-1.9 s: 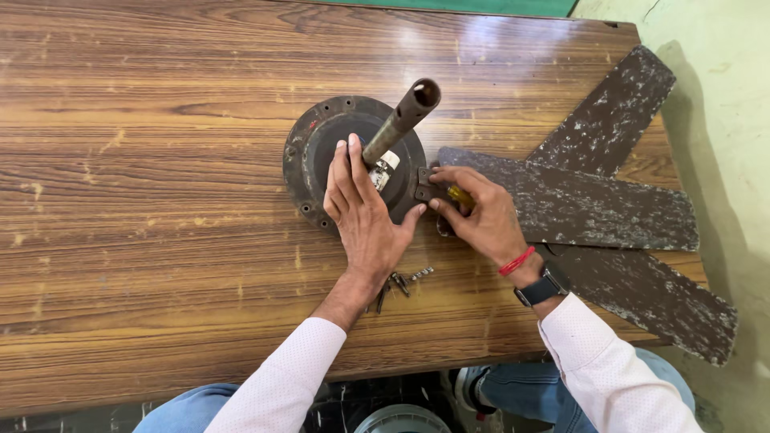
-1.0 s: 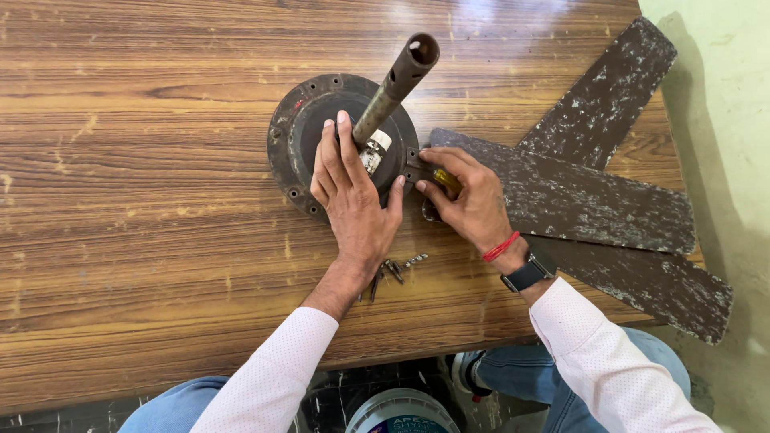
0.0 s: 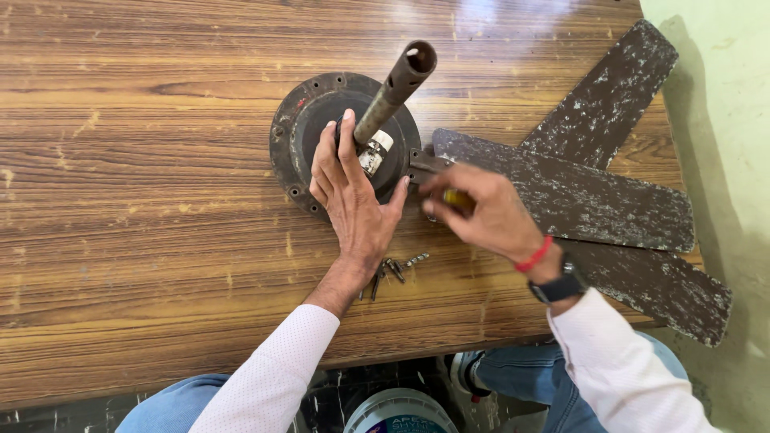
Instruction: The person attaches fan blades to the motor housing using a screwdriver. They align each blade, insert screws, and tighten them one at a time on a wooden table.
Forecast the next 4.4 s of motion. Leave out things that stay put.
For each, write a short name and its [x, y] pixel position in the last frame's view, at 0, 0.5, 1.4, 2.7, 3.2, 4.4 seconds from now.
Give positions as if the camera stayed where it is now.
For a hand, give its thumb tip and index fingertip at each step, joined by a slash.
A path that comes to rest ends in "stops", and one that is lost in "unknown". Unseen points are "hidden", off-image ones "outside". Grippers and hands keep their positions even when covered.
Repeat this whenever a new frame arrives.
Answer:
yellow-handled screwdriver: [456, 198] [437, 251] [462, 169] [450, 174] stops
brown speckled fan blade: [559, 197] [559, 197] [559, 197] [569, 211] stops
right hand: [433, 210]/[428, 196] [432, 269]/[417, 252] [438, 169]/[433, 150] [421, 187]/[433, 159] stops

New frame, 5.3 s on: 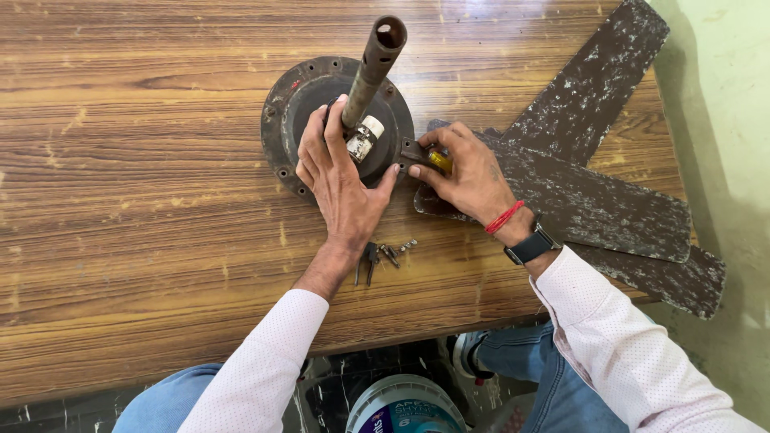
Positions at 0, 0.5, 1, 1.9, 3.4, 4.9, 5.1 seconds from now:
yellow-handled screwdriver: [439, 160] [439, 161] [448, 148] [439, 153] [438, 155] [444, 118] [441, 119]
right hand: [411, 172]/[424, 145] [409, 173]/[422, 145] [425, 145]/[419, 132] [412, 149]/[414, 135] [412, 149]/[410, 136] [449, 116]/[454, 75] [442, 116]/[456, 82]

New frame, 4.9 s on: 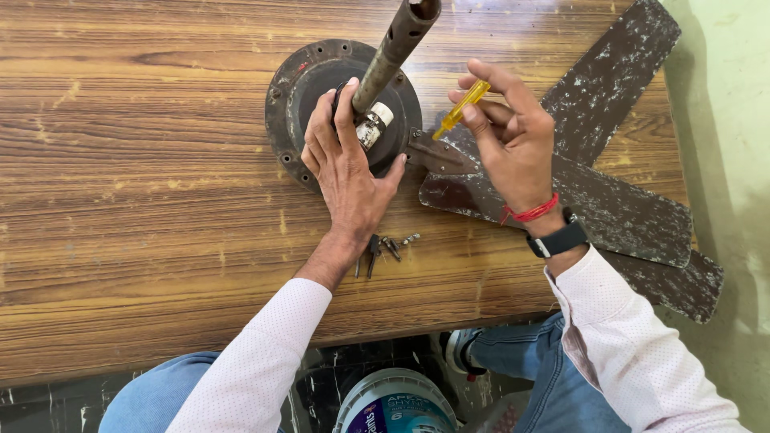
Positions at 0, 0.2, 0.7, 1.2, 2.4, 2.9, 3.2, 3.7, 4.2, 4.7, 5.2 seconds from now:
yellow-handled screwdriver: [460, 111] [457, 111] [450, 116] [448, 115] [440, 121] [439, 123] [439, 121] [440, 119] stops
right hand: [465, 108]/[473, 65] [457, 108]/[475, 73] [451, 117]/[460, 84] [453, 117]/[453, 86] [451, 128]/[456, 106] [451, 131]/[457, 110] [455, 122]/[461, 104] [454, 123]/[460, 105] [457, 122]/[458, 107] stops

